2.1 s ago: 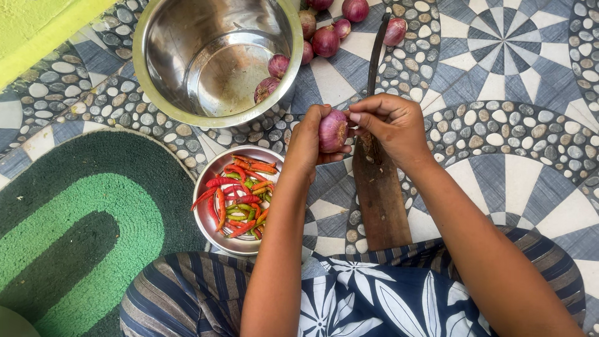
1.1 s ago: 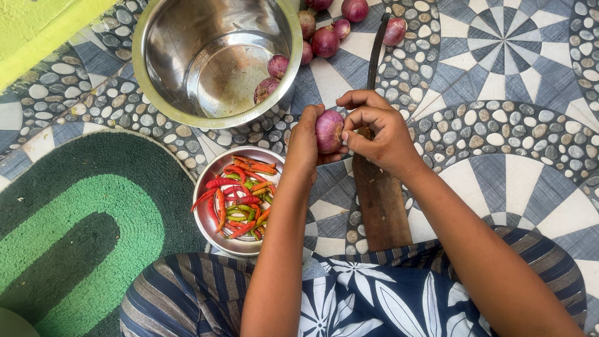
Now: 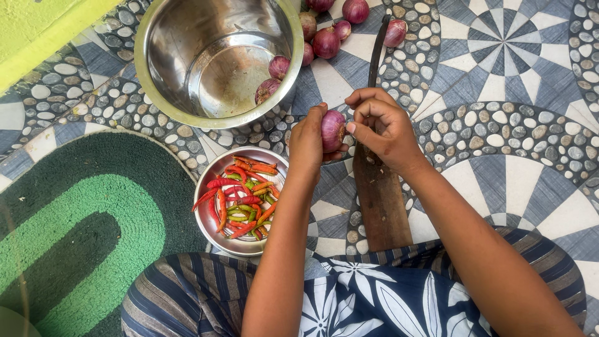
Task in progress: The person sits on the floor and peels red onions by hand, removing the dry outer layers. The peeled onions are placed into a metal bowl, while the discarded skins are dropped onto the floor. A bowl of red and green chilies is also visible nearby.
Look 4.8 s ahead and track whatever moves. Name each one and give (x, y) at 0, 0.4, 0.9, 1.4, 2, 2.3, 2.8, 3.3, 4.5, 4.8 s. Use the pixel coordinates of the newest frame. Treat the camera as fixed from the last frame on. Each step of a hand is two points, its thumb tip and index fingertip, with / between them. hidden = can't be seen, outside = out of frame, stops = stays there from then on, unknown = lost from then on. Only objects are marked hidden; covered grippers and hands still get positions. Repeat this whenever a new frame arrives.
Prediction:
left hand: (320, 105)/(337, 119) (322, 105)/(337, 112) (318, 105)/(335, 110) (322, 103)/(331, 122) (320, 105)/(337, 112) (321, 104)/(335, 118) (319, 108)/(332, 107) (312, 105)/(328, 108) (310, 105)/(325, 103) (311, 105)/(327, 107)
right hand: (350, 127)/(356, 128) (347, 131)/(350, 130) (344, 131)/(354, 124) (342, 139)/(345, 129) (347, 128)/(350, 117) (345, 130)/(349, 125) (347, 133)/(353, 131) (345, 136)/(348, 123) (336, 136)/(343, 124) (339, 132)/(347, 130)

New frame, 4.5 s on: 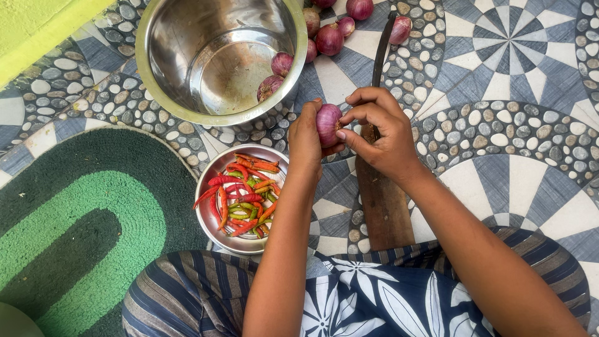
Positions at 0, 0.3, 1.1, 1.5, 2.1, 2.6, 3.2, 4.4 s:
purple-red onion: (328, 125) (327, 127) (329, 126) (327, 125) (333, 120) (329, 119) (327, 117) (243, 90)
left hand: (312, 104)/(327, 102) (313, 103)/(329, 106) (313, 103)/(328, 102) (310, 102)/(323, 100) (316, 98)/(335, 108) (309, 97)/(330, 101) (307, 97)/(329, 103) (260, 84)/(222, 80)
right hand: (338, 135)/(345, 123) (341, 131)/(348, 129) (351, 133)/(361, 133) (343, 130)/(346, 118) (351, 115)/(349, 117) (348, 121)/(349, 107) (370, 102)/(355, 112) (382, 90)/(368, 112)

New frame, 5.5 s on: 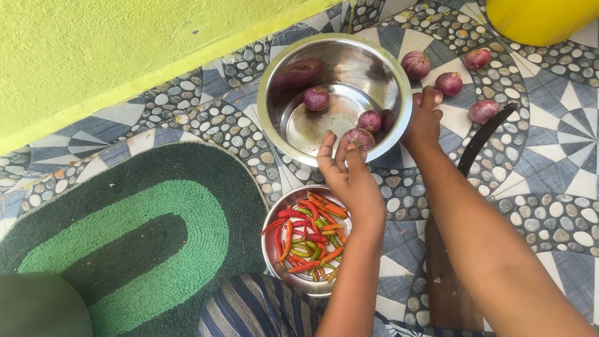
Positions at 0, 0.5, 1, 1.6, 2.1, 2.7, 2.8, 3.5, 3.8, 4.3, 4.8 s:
dark red onion: (417, 103) (416, 175) (439, 163) (432, 181) (427, 180) (424, 181) (425, 182) (414, 179) (419, 180) (426, 174) (412, 171)
left hand: (351, 149)/(331, 135) (412, 159)/(405, 148) (431, 171)/(419, 159) (441, 181)/(430, 177) (433, 181)/(428, 175) (427, 181)/(419, 175) (429, 183)/(419, 175) (416, 180)/(413, 171) (416, 178)/(420, 172) (428, 180)/(418, 166) (415, 174)/(408, 166)
right hand: (396, 119)/(413, 97) (406, 186)/(422, 174) (446, 182)/(458, 161) (464, 189)/(465, 181) (459, 185)/(457, 181) (444, 194)/(449, 180) (450, 191)/(452, 180) (492, 173)/(479, 171) (453, 186)/(455, 178) (445, 189)/(448, 185) (459, 186)/(454, 179)

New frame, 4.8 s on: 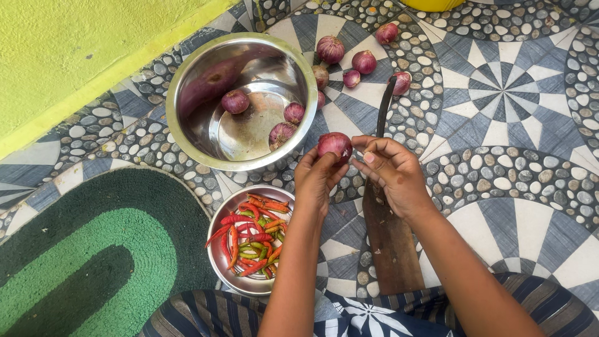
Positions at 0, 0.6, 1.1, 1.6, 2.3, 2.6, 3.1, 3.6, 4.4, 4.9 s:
dark red onion: (334, 149) (345, 148) (343, 149) (345, 149) (344, 150) (336, 150) (349, 158) (352, 156) (352, 162) (350, 160)
left hand: (334, 152)/(330, 144) (347, 153)/(341, 142) (349, 153)/(336, 143) (351, 155)/(333, 145) (342, 153)/(333, 144) (325, 149)/(333, 149) (334, 160)/(340, 143) (340, 163)/(341, 138) (369, 176)/(352, 142) (365, 175)/(345, 134)
right hand: (368, 155)/(363, 149) (358, 158)/(361, 153) (359, 159)/(363, 148) (365, 154)/(366, 154) (376, 151)/(364, 147) (387, 146)/(373, 145) (352, 166)/(359, 136) (348, 174)/(355, 144) (387, 141)/(386, 138) (350, 169)/(355, 140)

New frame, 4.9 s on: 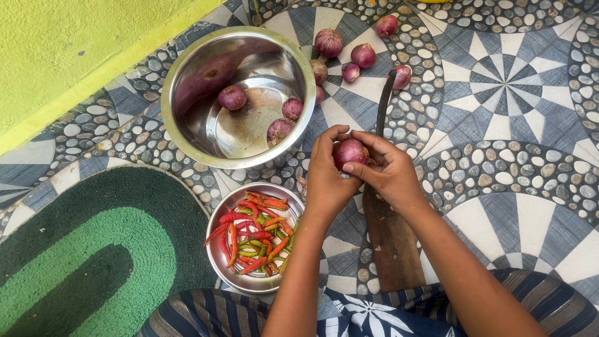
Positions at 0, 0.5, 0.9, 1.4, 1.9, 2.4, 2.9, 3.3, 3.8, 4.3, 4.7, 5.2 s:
left hand: (365, 171)/(345, 129) (371, 178)/(353, 135) (365, 178)/(354, 136) (364, 177)/(354, 136) (358, 174)/(352, 136) (353, 175)/(351, 137) (337, 172)/(358, 144) (338, 175)/(353, 141) (340, 175)/(353, 143) (345, 176)/(355, 149) (351, 174)/(352, 143) (352, 174)/(351, 143)
right hand: (350, 165)/(355, 134) (369, 148)/(363, 141) (366, 152)/(363, 140) (370, 150)/(365, 144) (366, 151)/(359, 140) (362, 155)/(363, 150) (359, 167)/(361, 146) (361, 165)/(364, 155) (360, 163)/(358, 143) (366, 158)/(365, 151) (367, 157)/(367, 148) (364, 159)/(363, 142)

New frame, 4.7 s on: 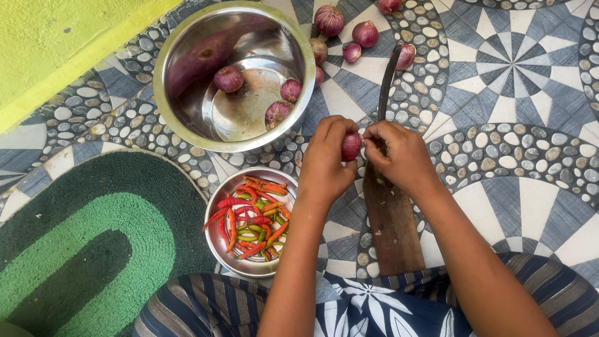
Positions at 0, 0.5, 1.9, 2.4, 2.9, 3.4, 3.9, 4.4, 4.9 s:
left hand: (351, 159)/(353, 128) (352, 160)/(352, 127) (350, 162)/(350, 128) (345, 163)/(353, 131) (346, 161)/(350, 127) (351, 161)/(353, 129) (353, 156)/(350, 128) (358, 159)/(348, 126) (361, 153)/(337, 120)
right hand: (368, 142)/(368, 133) (365, 144)/(364, 126) (355, 149)/(356, 127) (360, 152)/(353, 133) (360, 146)/(353, 132) (364, 145)/(357, 133) (366, 140)/(362, 131) (370, 136)/(370, 130) (365, 141)/(363, 125)

